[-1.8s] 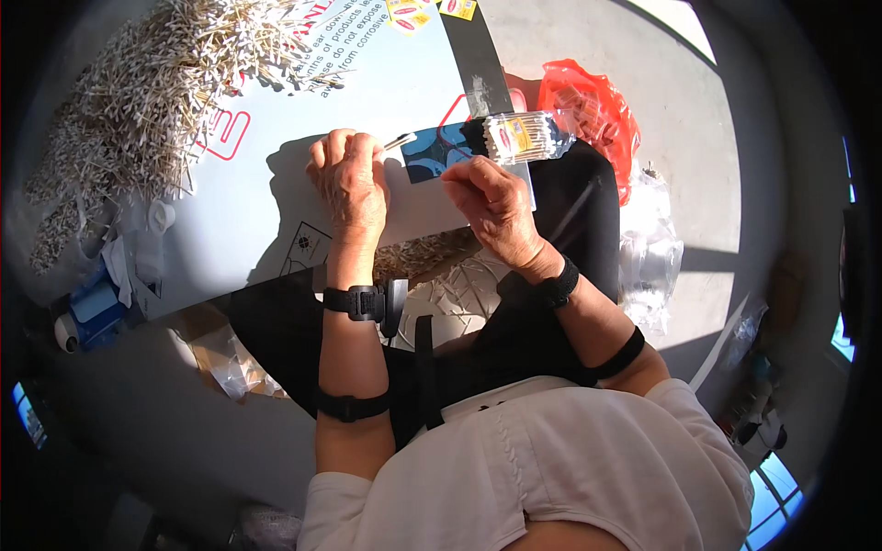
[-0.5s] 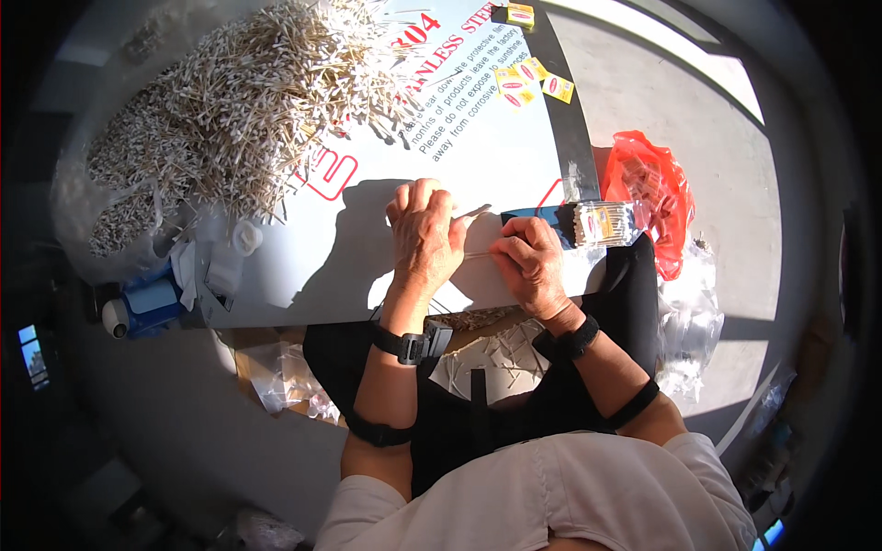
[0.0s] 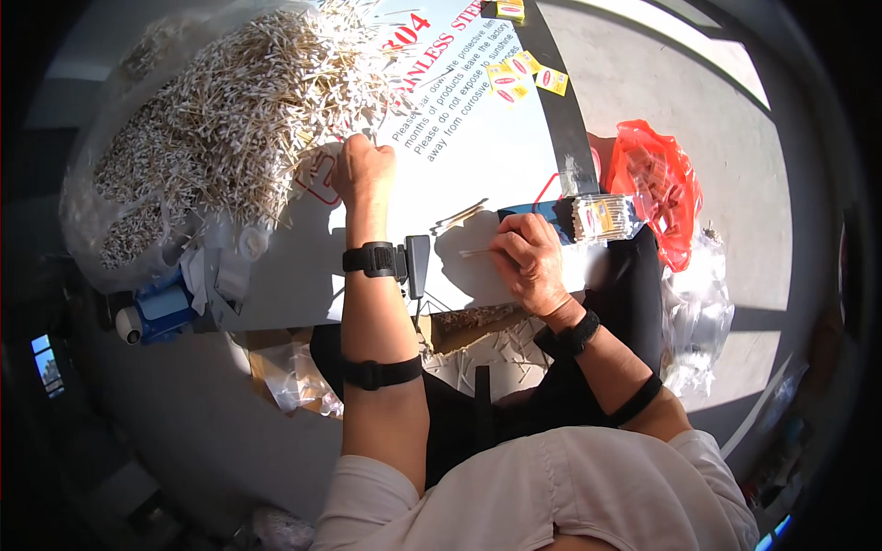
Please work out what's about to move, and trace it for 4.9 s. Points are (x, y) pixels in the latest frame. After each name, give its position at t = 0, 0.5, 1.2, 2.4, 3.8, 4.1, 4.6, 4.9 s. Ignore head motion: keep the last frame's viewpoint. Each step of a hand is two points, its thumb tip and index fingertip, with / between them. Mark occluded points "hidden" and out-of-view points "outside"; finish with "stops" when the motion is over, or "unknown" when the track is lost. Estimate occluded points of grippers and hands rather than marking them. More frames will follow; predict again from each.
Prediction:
small bunch of wooden cotton swabs: (460, 215) (460, 215) (470, 209) (481, 223) stops
left hand: (383, 148)/(372, 156) (399, 142)/(390, 144) (437, 202)/(440, 197) (448, 206)/(449, 192) (434, 212)/(437, 203) (453, 220)/(458, 215) (466, 293)/(467, 284) (452, 225)/(453, 202)
right hand: (499, 255)/(498, 246) (498, 253)/(497, 245) (494, 253)/(495, 249) (499, 249)/(496, 234) (503, 239)/(505, 232) (500, 249)/(503, 240) (525, 222)/(525, 218) (518, 227)/(520, 216)

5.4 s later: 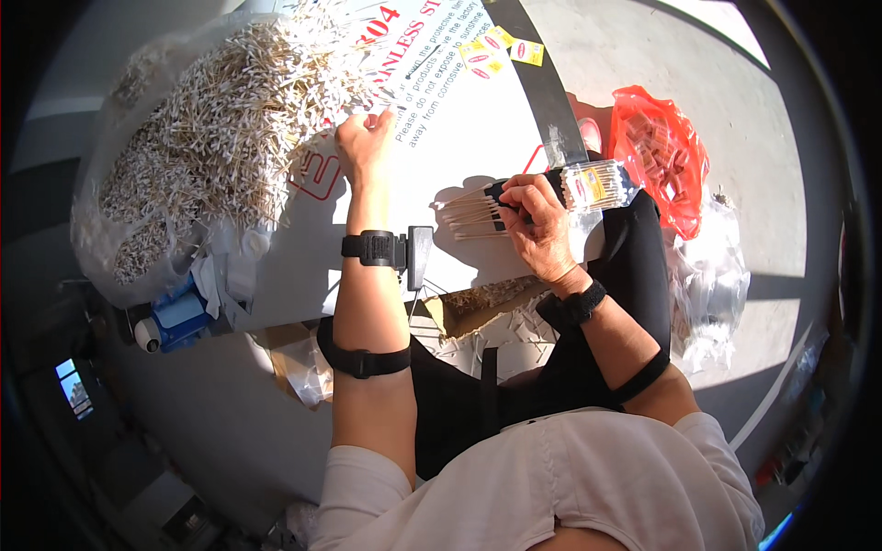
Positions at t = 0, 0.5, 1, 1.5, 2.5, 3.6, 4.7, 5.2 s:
left hand: (390, 115)/(379, 121) (354, 105)/(347, 115) (396, 174)/(389, 179) (379, 162)/(370, 166) (431, 162)/(432, 158) (457, 207)/(460, 194) (459, 186)/(461, 184) (455, 209)/(432, 173)
right hand: (504, 212)/(505, 201) (504, 215)/(505, 206) (500, 209)/(502, 203) (501, 211)/(501, 205) (502, 211)/(502, 205) (529, 179)/(520, 157) (525, 181)/(518, 158) (517, 189)/(511, 161)

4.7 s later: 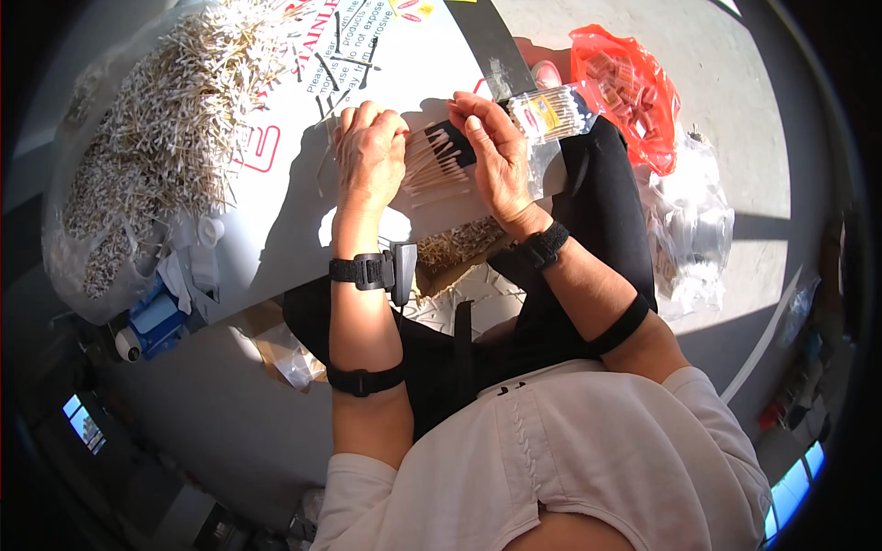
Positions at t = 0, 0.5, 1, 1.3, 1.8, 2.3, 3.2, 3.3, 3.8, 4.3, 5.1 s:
left hand: (400, 135)/(401, 133) (392, 156)/(368, 125) (409, 158)/(404, 146) (417, 154)/(422, 145) (406, 147)/(414, 141) (403, 140)/(410, 132) (411, 175)/(406, 159) (410, 178)/(409, 164) (404, 170)/(411, 158) (460, 189)/(427, 130) (419, 188)/(432, 173)
right hand: (467, 118)/(458, 96) (459, 127)/(450, 100) (477, 119)/(464, 100) (473, 121)/(463, 101) (472, 123)/(460, 111) (462, 128)/(453, 115) stops

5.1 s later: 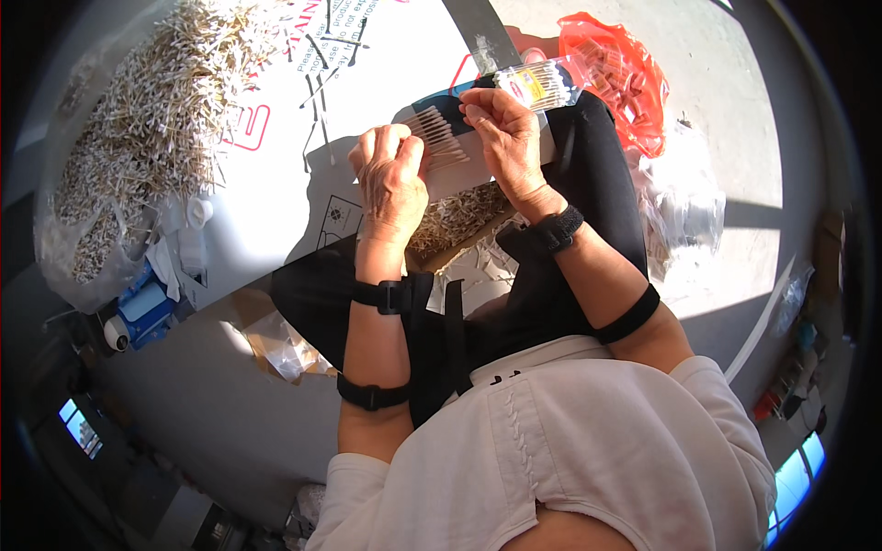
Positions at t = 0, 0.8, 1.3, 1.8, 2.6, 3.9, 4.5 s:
left hand: (407, 163)/(419, 147) (387, 134)/(355, 103) (429, 139)/(391, 96) (452, 151)/(408, 95) (395, 112)/(368, 87) (465, 162)/(413, 108) (465, 162)/(412, 109)
right hand: (464, 108)/(462, 100) (451, 99)/(441, 76) (456, 95)/(444, 74) (466, 96)/(452, 82) (440, 96)/(431, 75) (470, 139)/(465, 133) (466, 136)/(458, 124)

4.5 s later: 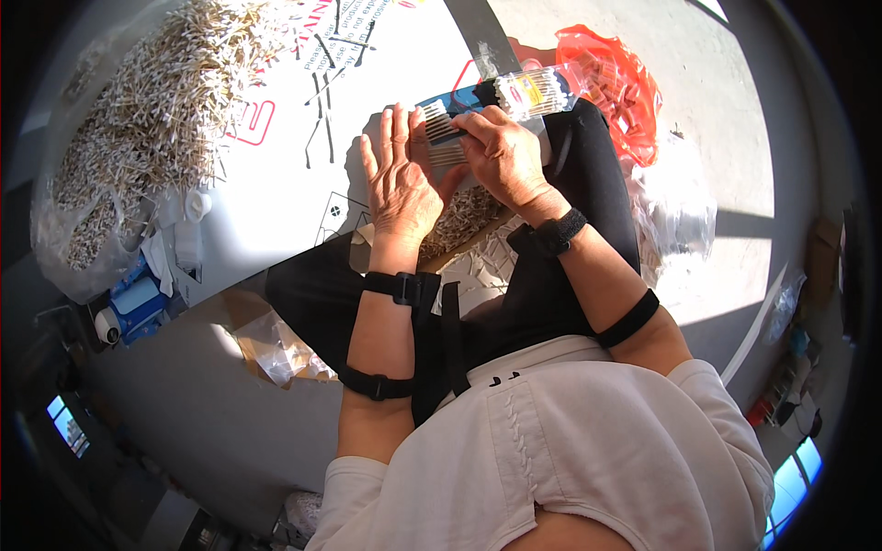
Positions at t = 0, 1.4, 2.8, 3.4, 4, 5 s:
small bunch of wooden cotton swabs: (438, 138) (440, 134) (438, 122) (436, 129) (482, 102) (482, 103)
left hand: (463, 164)/(414, 111) (467, 164)/(414, 110) (448, 147)/(413, 103) (444, 148)/(411, 105) (488, 122)/(463, 75) (461, 85)/(446, 62)
right hand: (466, 139)/(458, 127) (454, 125)/(448, 108) (465, 144)/(445, 101) (495, 135)/(493, 78) (517, 107)/(516, 69) (528, 76)/(521, 62)

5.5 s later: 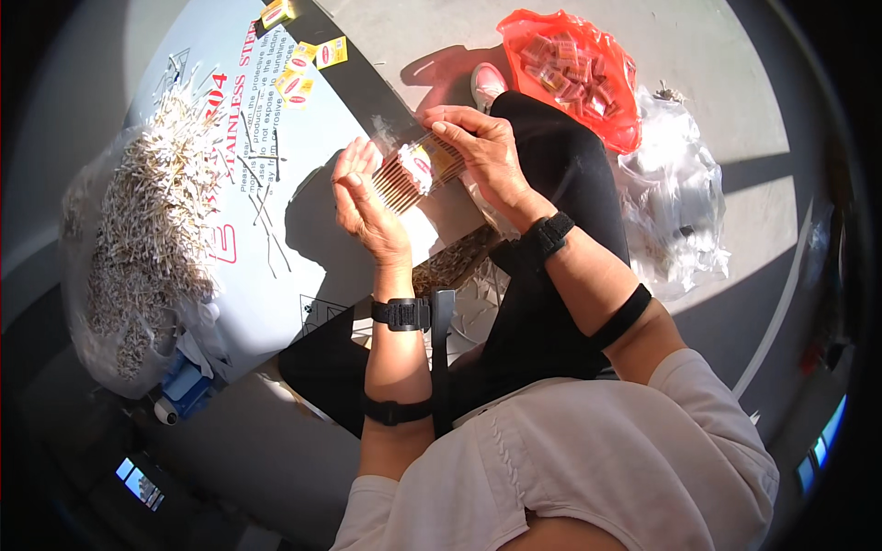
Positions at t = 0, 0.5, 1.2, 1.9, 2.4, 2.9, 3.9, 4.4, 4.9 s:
clear swab packet with yellow label: (434, 160) (435, 161) (439, 159) (470, 138) (495, 129) (476, 140) (444, 156) (437, 160) (437, 160)
small bunch of wooden cotton swabs: (395, 182) (405, 174) (409, 174) (399, 181) (388, 186) (407, 178) (401, 179) (412, 174) (411, 174)
left hand: (348, 173)/(356, 142) (391, 171)/(394, 160) (391, 169)/(399, 154) (364, 159)/(370, 143) (359, 163)/(358, 143) (431, 208)/(377, 150) (420, 198)/(379, 151) (402, 173)/(398, 149) (393, 170)/(396, 157)
right hand: (435, 124)/(426, 117) (436, 125)/(426, 119) (440, 124)/(430, 120) (473, 107)/(458, 103) (489, 102)/(477, 99) (478, 108)/(464, 104) (449, 118)/(444, 121) (440, 120)/(437, 122) (440, 122)/(437, 126)

